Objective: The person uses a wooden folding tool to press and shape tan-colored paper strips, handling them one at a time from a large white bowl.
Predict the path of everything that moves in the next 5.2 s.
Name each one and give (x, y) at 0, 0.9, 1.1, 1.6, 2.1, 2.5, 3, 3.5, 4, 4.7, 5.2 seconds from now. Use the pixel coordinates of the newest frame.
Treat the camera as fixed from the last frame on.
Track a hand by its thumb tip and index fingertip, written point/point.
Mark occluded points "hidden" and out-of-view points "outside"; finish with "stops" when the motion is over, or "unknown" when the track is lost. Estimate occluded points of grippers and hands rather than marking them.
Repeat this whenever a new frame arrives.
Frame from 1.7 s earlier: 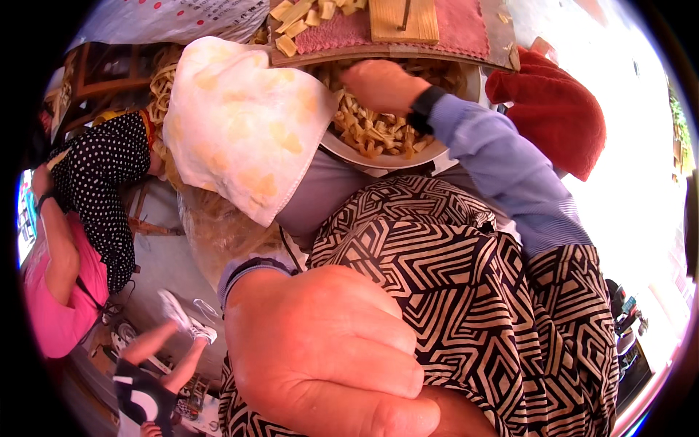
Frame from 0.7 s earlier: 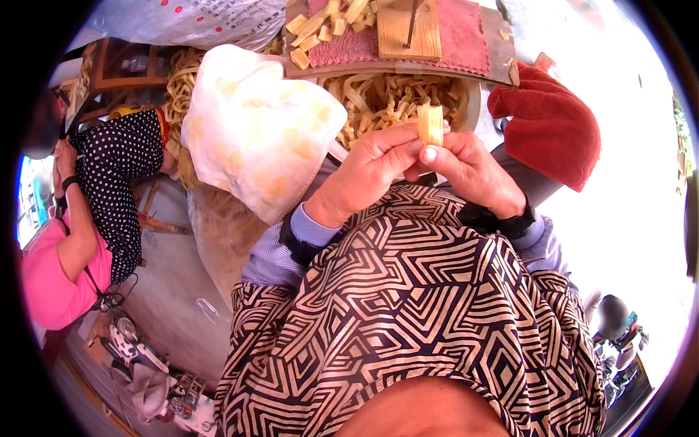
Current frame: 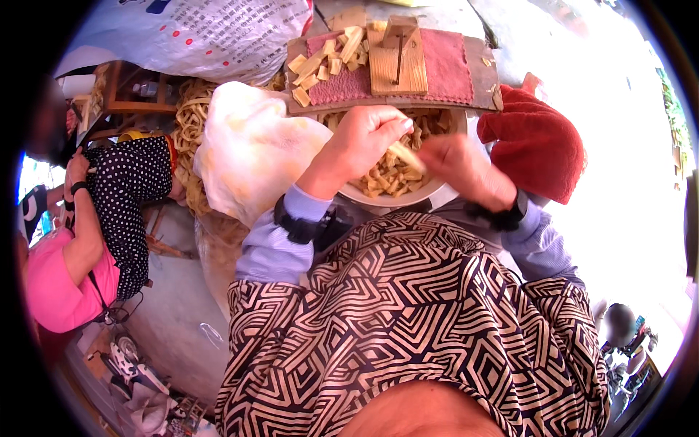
long tan strip: (405, 154) (426, 114) (422, 113) (404, 109) (404, 64) (377, 68) (410, 102) (424, 83) (419, 110) (405, 110) (398, 74)
left hand: (410, 122)/(411, 133) (414, 123)/(421, 103) (423, 114)/(424, 100) (386, 134)/(389, 132) (381, 67)/(383, 67) (368, 65)/(365, 65) (400, 84)/(404, 95) (421, 103)/(427, 102) (420, 115)/(426, 101) (389, 124)/(386, 124) (382, 76)/(383, 81)
right hand: (415, 159)/(421, 163) (422, 111)/(407, 121) (422, 116)/(413, 113) (447, 90)/(446, 72) (429, 66)/(424, 62) (423, 74)/(421, 71) (420, 91)/(415, 94) (428, 86)/(432, 88) (416, 108)/(405, 108) (433, 89)/(427, 72) (423, 69)/(418, 73)

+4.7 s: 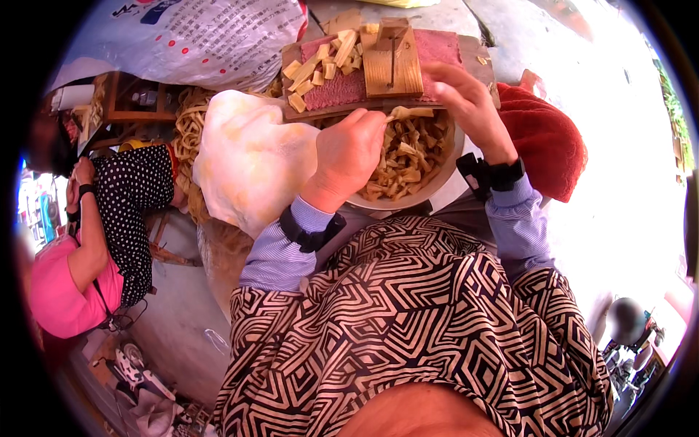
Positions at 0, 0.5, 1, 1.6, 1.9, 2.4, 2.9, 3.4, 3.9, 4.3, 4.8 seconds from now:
long tan strip: (400, 113) (392, 76) (385, 82) (505, 94) (424, 88) (416, 117) (418, 110) (389, 124) (411, 134) (407, 112) (359, 127)
left hand: (385, 127)/(382, 127) (376, 79)/(378, 84) (373, 80)/(376, 85) (453, 90)/(467, 81) (417, 110)/(427, 105) (417, 131)/(421, 105) (414, 116)/(407, 113) (378, 136)/(376, 136) (397, 131)/(398, 135) (389, 112)/(395, 115) (368, 68)/(368, 71)
right hand: (427, 90)/(421, 73) (417, 70)/(412, 74) (418, 81)/(415, 76) (477, 76)/(456, 58) (426, 94)/(422, 78) (414, 114)/(402, 112) (424, 120)/(421, 116) (424, 129)/(427, 95) (437, 134)/(429, 131) (431, 117)/(428, 111) (413, 73)/(411, 69)

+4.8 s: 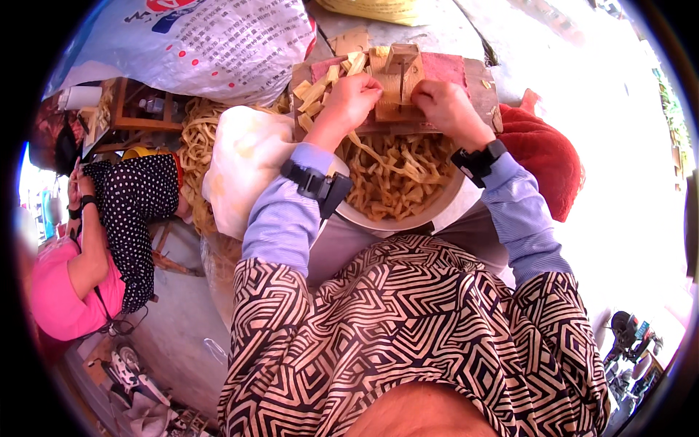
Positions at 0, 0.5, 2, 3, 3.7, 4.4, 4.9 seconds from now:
long tan strip: (366, 147) (415, 116) (424, 155) (394, 97) (428, 160) (444, 140) (425, 129)
left hand: (376, 89)/(375, 92) (415, 122)/(417, 123) (410, 160)/(413, 167) (378, 89)/(378, 90) (427, 149)/(422, 149) (429, 146)/(432, 142) (418, 136)/(412, 128)
right hand: (419, 96)/(417, 92) (421, 104)/(426, 108) (435, 141)/(436, 136) (419, 92)/(416, 89) (435, 154)/(444, 165) (444, 135)/(442, 139) (425, 140)/(424, 133)

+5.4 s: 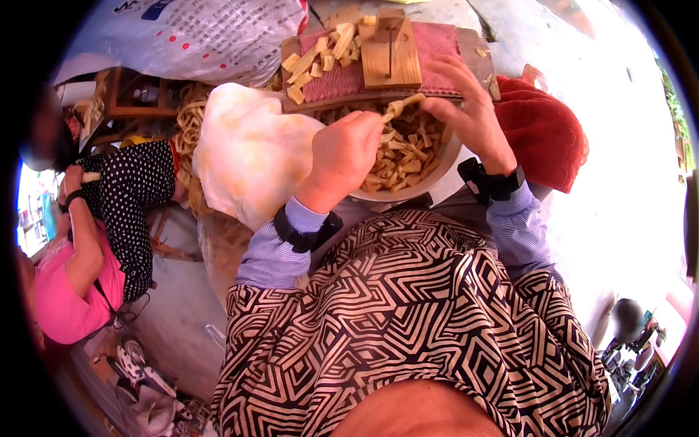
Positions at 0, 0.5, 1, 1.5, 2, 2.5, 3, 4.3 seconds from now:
long tan strip: (395, 108) (409, 87) (372, 66) (406, 116) (415, 81) (418, 106) (419, 99) (418, 100)
left hand: (380, 127)/(381, 125) (386, 92)/(385, 94) (362, 63)/(357, 63) (398, 69)/(398, 83) (412, 102)/(419, 103) (417, 113)/(420, 92) (414, 101)/(417, 95) (410, 106)/(404, 106)
right hand: (426, 101)/(429, 70) (430, 87)/(427, 83) (411, 68)/(408, 63) (408, 104)/(396, 114) (423, 84)/(425, 87) (415, 111)/(403, 105) (422, 110)/(423, 107) (426, 99)/(422, 100)

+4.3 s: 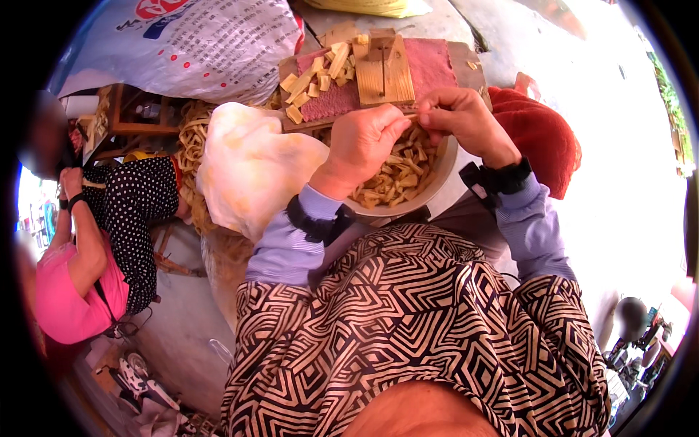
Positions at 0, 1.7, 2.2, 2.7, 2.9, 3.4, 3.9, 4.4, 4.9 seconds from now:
long tan strip: (412, 117) (414, 104) (414, 126) (417, 126) (398, 126) (405, 100) (371, 87) (406, 135) (425, 99)
left hand: (404, 123)/(399, 123) (414, 125)/(422, 118) (409, 134)/(410, 113) (407, 137)/(412, 149) (386, 145)/(383, 149) (380, 112)/(381, 113) (364, 85)/(360, 86) (391, 125)/(393, 130) (426, 121)/(435, 106)
right hand: (419, 116)/(416, 116) (419, 105)/(415, 94) (412, 122)/(398, 123) (423, 112)/(423, 104) (434, 96)/(424, 89) (435, 91)/(428, 92) (404, 86)/(402, 80) (416, 122)/(423, 127) (424, 99)/(428, 103)

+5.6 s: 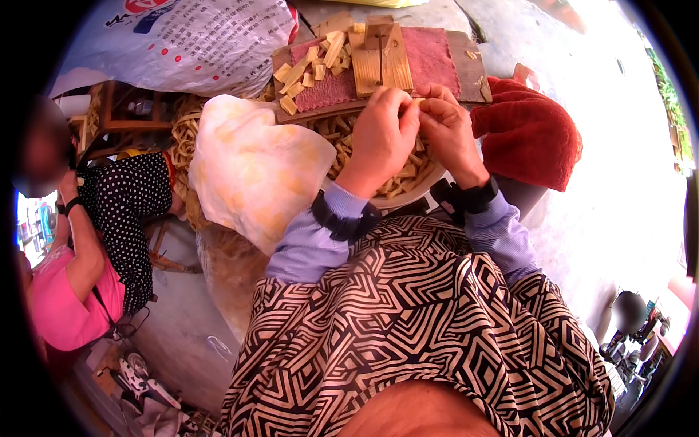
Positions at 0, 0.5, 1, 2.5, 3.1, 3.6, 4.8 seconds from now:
long tan strip: (418, 102) (398, 117) (394, 83) (413, 92) (460, 67) (410, 115) (397, 123)
left hand: (416, 113)/(409, 104) (385, 133)/(381, 133) (373, 86)/(373, 88) (402, 101)/(415, 99) (450, 99)/(461, 103) (397, 125)/(403, 119) (390, 129)/(388, 123)
right hand: (413, 113)/(410, 110) (443, 91)/(432, 73) (416, 77)/(411, 78) (409, 87)/(406, 97) (449, 61)/(439, 43) (411, 116)/(413, 120) (407, 117)/(398, 106)

